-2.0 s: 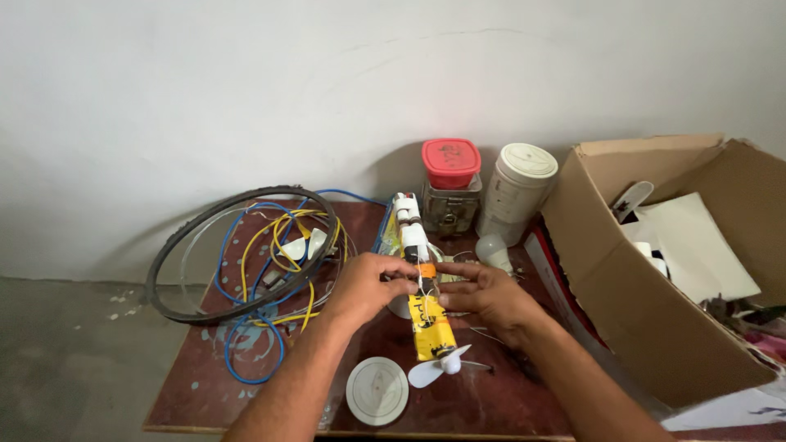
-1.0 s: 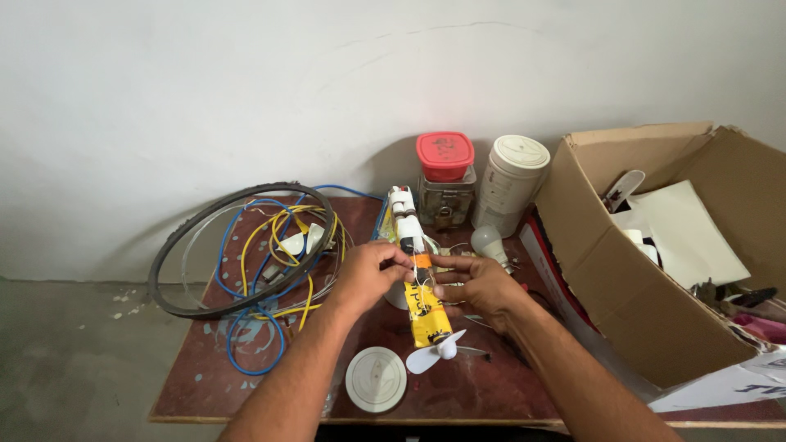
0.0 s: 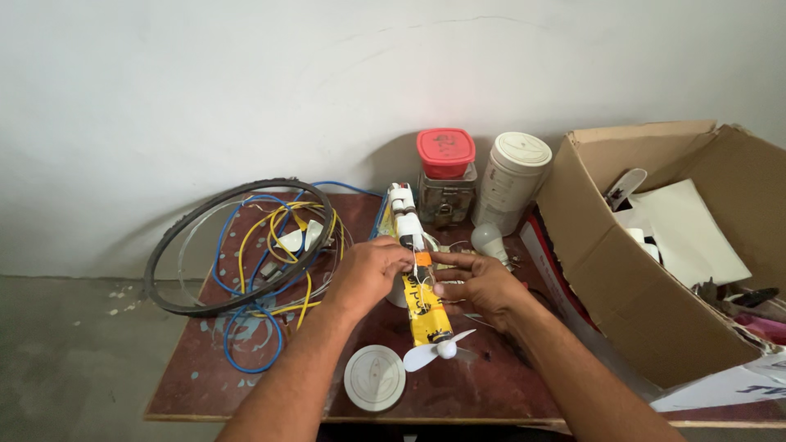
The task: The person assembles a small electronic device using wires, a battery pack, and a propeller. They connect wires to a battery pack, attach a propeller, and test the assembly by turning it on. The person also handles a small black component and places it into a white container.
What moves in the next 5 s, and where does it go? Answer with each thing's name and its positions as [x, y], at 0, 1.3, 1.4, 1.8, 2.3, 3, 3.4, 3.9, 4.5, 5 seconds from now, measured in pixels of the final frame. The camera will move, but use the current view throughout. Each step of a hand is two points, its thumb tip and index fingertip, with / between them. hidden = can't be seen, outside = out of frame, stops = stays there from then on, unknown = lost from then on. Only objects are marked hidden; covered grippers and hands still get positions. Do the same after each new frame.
left hand: [406, 264]/[414, 256] [403, 274]/[405, 264] [403, 273]/[405, 264] [404, 271]/[402, 265] [405, 272]/[407, 264] [410, 278]/[411, 259] [412, 278]/[412, 258] [411, 275]/[413, 257] [410, 269]/[412, 251] [409, 267]/[410, 251]
right hand: [436, 290]/[433, 258] [440, 281]/[439, 258] [448, 296]/[443, 256] [470, 300]/[458, 251] [456, 295]/[450, 256] [449, 313]/[439, 261] [448, 313]/[445, 248] [445, 313]/[433, 250] stops

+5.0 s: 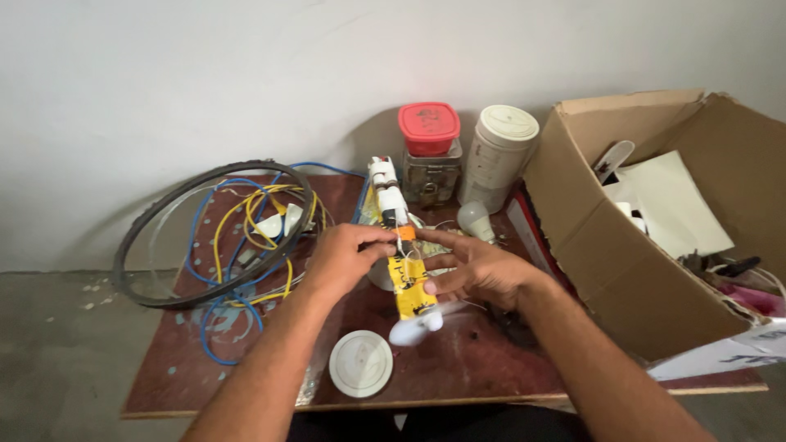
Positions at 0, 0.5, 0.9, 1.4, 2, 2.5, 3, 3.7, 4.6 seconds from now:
round white container lid: [361, 363] [361, 363] [361, 363] [361, 363] [361, 363] [361, 363] [367, 367] [330, 251] [332, 241]
small black motor with green wires: hidden hidden hidden hidden hidden [461, 256] [459, 257] [465, 243] [449, 232]
left hand: [392, 250]/[393, 235] [385, 250]/[387, 235] [384, 250]/[386, 236] [388, 252]/[387, 236] [387, 250]/[392, 235] [371, 245]/[373, 242] [381, 387]/[372, 332] [358, 276]/[319, 233] [361, 265]/[321, 225]
right hand: [431, 291]/[415, 234] [425, 290]/[411, 234] [424, 290]/[411, 235] [423, 289]/[410, 236] [431, 281]/[420, 237] [476, 279]/[471, 264] [473, 266]/[472, 259] [458, 252]/[457, 241] [418, 275]/[402, 272]

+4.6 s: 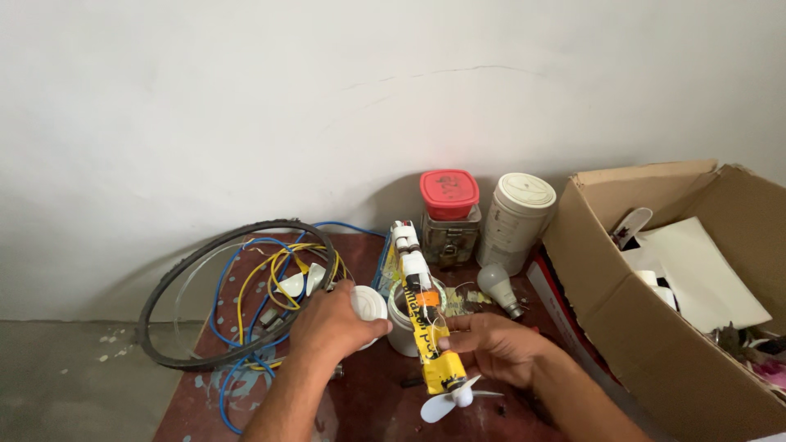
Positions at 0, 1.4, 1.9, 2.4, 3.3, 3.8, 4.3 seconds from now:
yellow-taped propeller fan assembly: [426, 316] [455, 247] [490, 200] [486, 202] [481, 195] stops
round white container lid: [365, 311] [371, 310] [372, 308] [370, 301] [372, 305] [375, 302] [407, 295]
left hand: [387, 330]/[347, 287] [393, 330]/[356, 297] [391, 331]/[356, 295] [392, 323]/[352, 279] [395, 327]/[356, 283] [399, 323]/[357, 278] [426, 321]/[397, 259]
right hand: [444, 341]/[427, 335] [465, 278]/[446, 268] [465, 212]/[463, 211] [487, 232]/[473, 231] [486, 220]/[479, 211] [482, 312]/[476, 290] [484, 322]/[477, 306]

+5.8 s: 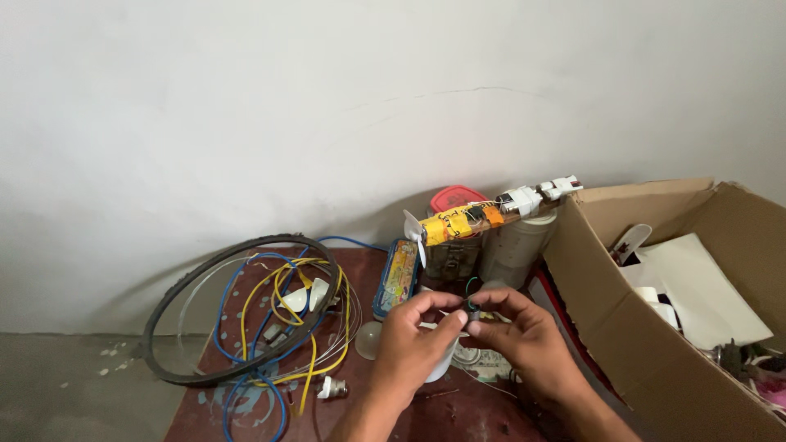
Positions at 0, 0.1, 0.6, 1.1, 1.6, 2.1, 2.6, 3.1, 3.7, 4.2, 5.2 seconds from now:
small black motor with green wires: [470, 311] [470, 310] [465, 313] [463, 315] [460, 316] [468, 313] [471, 318] [478, 311] [496, 306] [495, 302] [475, 307]
small dark-handled screwdriver: [432, 394] [432, 394] [432, 394] [432, 394] [432, 394] [432, 394] [432, 394] [432, 394] [437, 365] [441, 342] [463, 310]
left hand: [460, 318]/[462, 307] [463, 315]/[464, 307] [458, 318]/[460, 312] [457, 320]/[456, 313] [454, 323]/[453, 315] [458, 320]/[460, 312] [457, 321]/[455, 311] [456, 316]/[457, 310] [437, 395]/[438, 399] [457, 340]/[447, 340] [462, 318]/[459, 309]
right hand: [477, 328]/[475, 301] [472, 329]/[471, 302] [469, 332]/[467, 305] [464, 332]/[463, 308] [460, 334]/[460, 307] [470, 330]/[469, 303] [480, 324]/[471, 301] [491, 314]/[473, 301] [506, 305]/[484, 293] [507, 302]/[484, 291] [475, 312]/[450, 301]

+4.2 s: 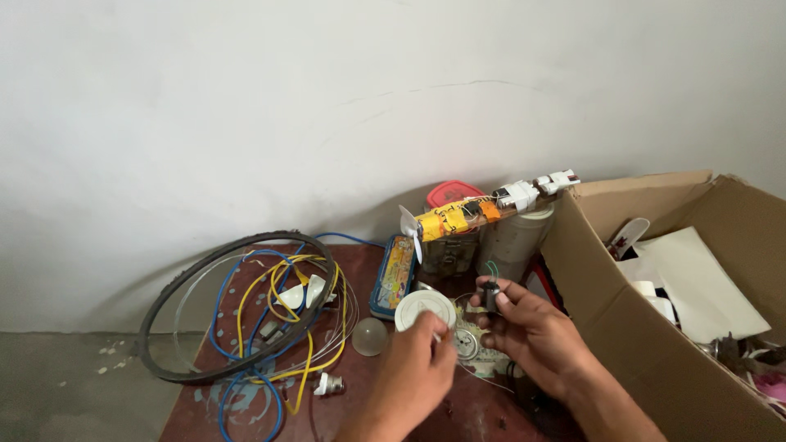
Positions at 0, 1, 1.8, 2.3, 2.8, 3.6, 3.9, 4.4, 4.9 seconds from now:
small black motor with green wires: [491, 297] [472, 303] [478, 294] [479, 292] [479, 292] [478, 298] [478, 299] [481, 294] [481, 293]
small dark-handled screwdriver: [436, 338] [459, 306] [454, 306] hidden hidden hidden hidden hidden hidden
left hand: [453, 335]/[443, 335] [457, 313]/[455, 304] [460, 317]/[456, 295] [465, 313]/[459, 310] [466, 314]/[460, 313] [464, 317]/[459, 321] [462, 316]/[460, 319] [469, 316]/[466, 318] [468, 316]/[467, 318]
right hand: [504, 296]/[481, 285] [471, 307]/[446, 295] [473, 306]/[453, 289] [475, 297]/[454, 284] [478, 298]/[459, 293] [471, 307]/[462, 310] [470, 308]/[458, 309] [476, 302]/[459, 296] [477, 301]/[459, 294]

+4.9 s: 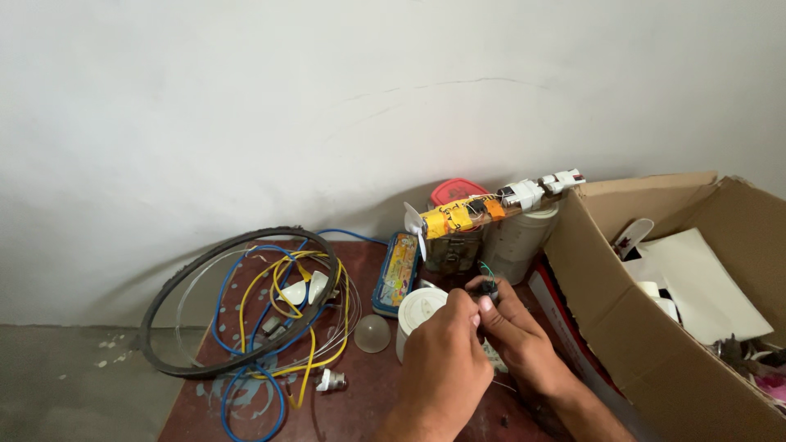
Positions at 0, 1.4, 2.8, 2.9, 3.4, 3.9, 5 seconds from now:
small dark-handled screwdriver: hidden hidden [461, 299] [461, 297] [471, 300] [473, 299] [479, 305]
left hand: [474, 314]/[474, 316] [480, 318]/[481, 305] [458, 305]/[451, 306] [456, 304]/[449, 305] [468, 310]/[462, 309] [467, 308]/[467, 306] [473, 320]/[471, 315]
right hand: [483, 299]/[465, 292] [481, 305]/[469, 306] [487, 304]/[476, 293] [493, 300]/[470, 292] [500, 293]/[468, 292] [492, 298]/[464, 289] [505, 291]/[478, 297]

